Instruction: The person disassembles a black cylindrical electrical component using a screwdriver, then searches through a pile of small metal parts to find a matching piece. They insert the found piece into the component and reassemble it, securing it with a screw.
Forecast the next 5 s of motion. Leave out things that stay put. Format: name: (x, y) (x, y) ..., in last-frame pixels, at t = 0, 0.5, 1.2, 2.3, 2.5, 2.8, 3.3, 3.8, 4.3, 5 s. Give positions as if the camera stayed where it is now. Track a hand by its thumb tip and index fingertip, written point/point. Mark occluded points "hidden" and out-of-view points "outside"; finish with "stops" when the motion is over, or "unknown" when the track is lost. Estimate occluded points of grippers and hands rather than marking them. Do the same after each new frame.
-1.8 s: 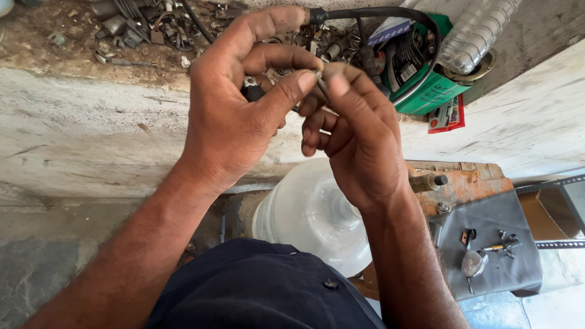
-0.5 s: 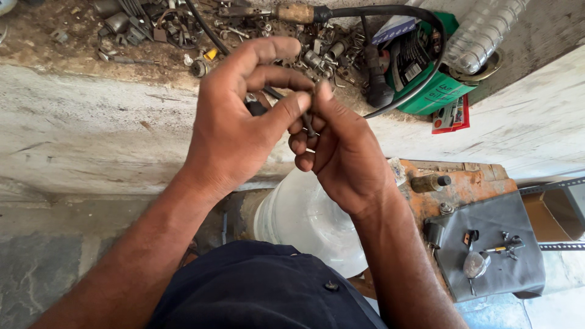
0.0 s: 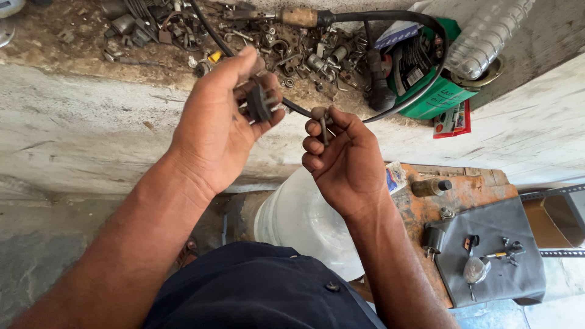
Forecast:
black round end cap with metal contacts: (259, 101) (282, 76) (298, 75) (312, 84) (311, 84) (298, 88) (277, 103) (274, 103) (286, 97) (289, 99)
long metal bolt: (324, 131) (319, 130) (319, 128) hidden hidden hidden hidden hidden hidden (300, 136)
left hand: (247, 57)/(258, 67) (283, 90)/(275, 45) (300, 92)/(297, 53) (301, 82)/(286, 68) (300, 83)/(282, 67) (286, 84)/(272, 71) (266, 99)/(253, 88) (264, 113)/(246, 91) (278, 106)/(260, 82) (277, 109)/(263, 84)
right hand: (337, 111)/(318, 115) (336, 109)/(307, 108) (335, 111)/(308, 97) (342, 94)/(324, 95) (336, 96)/(318, 95) (324, 106)/(311, 93) (298, 124)/(298, 106) (289, 119)/(282, 105) (302, 113)/(289, 104) (313, 100)/(288, 121)

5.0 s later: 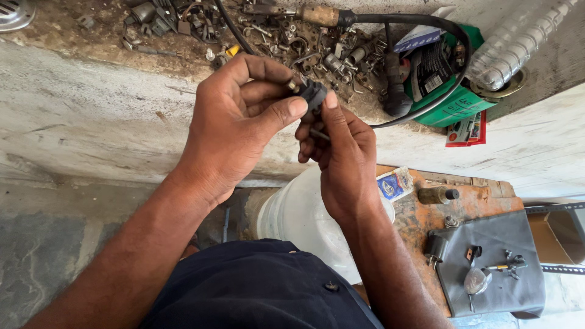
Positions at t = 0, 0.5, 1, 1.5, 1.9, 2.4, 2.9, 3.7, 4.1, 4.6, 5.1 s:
black round end cap with metal contacts: (312, 97) (322, 110) (309, 101) (285, 92) (265, 94) (244, 82) (247, 86) (257, 108) (275, 119) (271, 124) (270, 119)
small metal nut: hidden hidden hidden (294, 108) (277, 107) hidden hidden hidden hidden hidden hidden
left hand: (300, 105)/(288, 79) (305, 118)/(297, 90) (300, 113)/(288, 83) (273, 101)/(264, 67) (255, 103)/(248, 78) (231, 94)/(218, 72) (234, 97)/(222, 76) (247, 114)/(236, 97) (265, 125)/(254, 107) (262, 126)/(249, 108) (259, 124)/(248, 106)
right hand: (335, 99)/(308, 119) (343, 96)/(307, 119) (333, 112)/(315, 97) (327, 111)/(311, 103) (328, 88)/(302, 121) (256, 106)/(260, 106) (251, 109)/(255, 110) (266, 119)/(253, 146) (299, 120)/(287, 155) (289, 121)/(273, 148) (292, 123)/(271, 156)

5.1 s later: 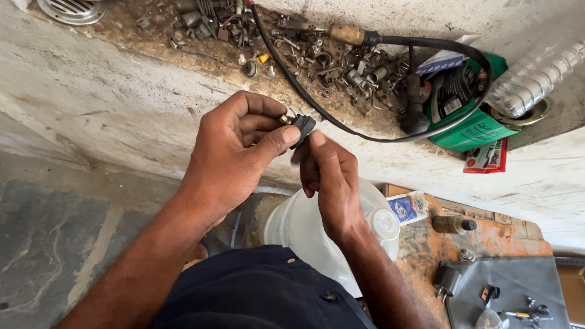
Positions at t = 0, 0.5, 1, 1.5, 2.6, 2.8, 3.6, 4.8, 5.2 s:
black round end cap with metal contacts: (303, 128) (297, 132) (314, 129) (384, 151) (406, 158) (403, 157) (416, 132) (410, 142) (420, 172)
left hand: (292, 132)/(283, 114) (288, 135)/(277, 117) (304, 132)/(294, 116) (380, 149)/(373, 132) (403, 158)/(394, 140) (403, 157)/(394, 137) (409, 134)/(403, 112) (410, 142)/(396, 121) (420, 178)/(404, 157)
right hand: (323, 134)/(298, 164) (315, 135)/(295, 165) (324, 138)/(307, 163) (395, 160)/(373, 172) (431, 169)/(402, 172) (419, 171)/(396, 175) (425, 146)/(407, 151) (433, 155)/(413, 149) (441, 189)/(413, 185)

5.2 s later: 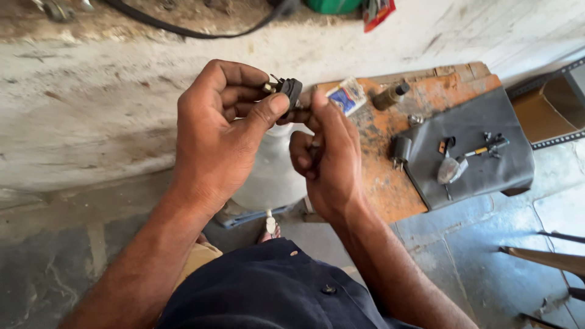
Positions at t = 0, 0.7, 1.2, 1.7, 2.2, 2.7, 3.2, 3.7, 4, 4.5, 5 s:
black round end cap with metal contacts: (288, 93) (295, 112) (324, 134) (398, 145) (516, 160) outside (539, 125) (489, 150) (480, 166) (459, 167) (503, 142)
black indicator lamp housing with clear lens: (452, 169) (452, 169) (452, 169) (452, 169) (452, 169) (452, 169) (452, 169) (452, 169) (452, 169) (452, 169) (399, 177)
left hand: (282, 101)/(261, 84) (294, 119)/(268, 109) (318, 143)/(293, 129) (398, 155)/(373, 140) (532, 170)/(502, 157) outside/(581, 151) (573, 132)/(543, 125) (508, 150)/(472, 144) (496, 163)/(466, 159) (460, 179)/(427, 165) (373, 195)/(349, 174)
right hand: (321, 101)/(298, 110) (330, 113)/(319, 119) (342, 122)/(319, 141) (415, 137)/(394, 149) (527, 168)/(506, 167) outside (533, 129)/(518, 136) (429, 126)/(419, 125) (430, 123)/(422, 114) (466, 158)/(448, 165) (517, 140)/(484, 135)

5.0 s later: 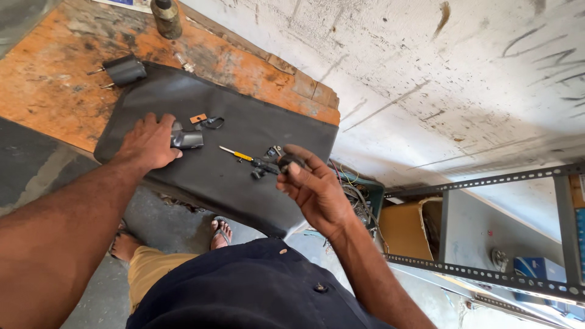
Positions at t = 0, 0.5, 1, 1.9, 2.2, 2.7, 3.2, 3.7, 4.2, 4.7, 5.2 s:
black round end cap with metal contacts: (290, 164) (305, 53) (286, 5) (272, 22) (272, 23) (239, 14) outside outside outside outside outside
black indicator lamp housing with clear lens: (181, 138) (194, 81) (173, 33) (197, 47) (202, 54) (227, 72) (240, 88) (245, 82) (261, 65) (285, 54) (246, 45)
left hand: (181, 157)/(172, 119) (215, 125)/(171, 56) (180, 107)/(137, 12) (215, 116)/(155, 6) (225, 116)/(165, 26) (242, 94)/(189, 20) (219, 61)/outside (232, 59)/outside (312, 97)/outside (331, 65)/outside (281, 75)/outside
right hand: (294, 166)/(286, 148) (335, 48)/(297, 41) (309, 36)/outside (286, 48)/outside (289, 42)/outside (264, 38)/(237, 3) (227, 218)/outside (219, 203)/outside (243, 233)/outside (264, 278)/outside (226, 247)/outside

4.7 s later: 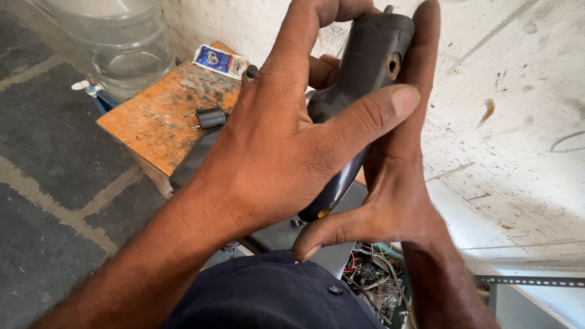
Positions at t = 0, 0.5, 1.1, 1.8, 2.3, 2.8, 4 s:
black round end cap with metal contacts: (385, 25) (345, 18) (354, 46) (356, 101) (351, 115) (369, 78) hidden
black indicator lamp housing with clear lens: (352, 110) (321, 98) (325, 106) (318, 128) (319, 137) (322, 102) (213, 119)
left hand: (403, 108)/(352, 12) (367, 112)/(333, 10) (352, 142)/(334, 46) (333, 166)/(349, 76) (324, 172)/(347, 95) (345, 138)/(338, 65) (221, 144)/(223, 93)
right hand: (310, 261)/(447, 40) (282, 234)/(385, 37) (271, 217)/(373, 58) (378, 93)/(363, 88) (363, 100)/(358, 98) (368, 122)/(392, 87) (272, 235)/(281, 228)

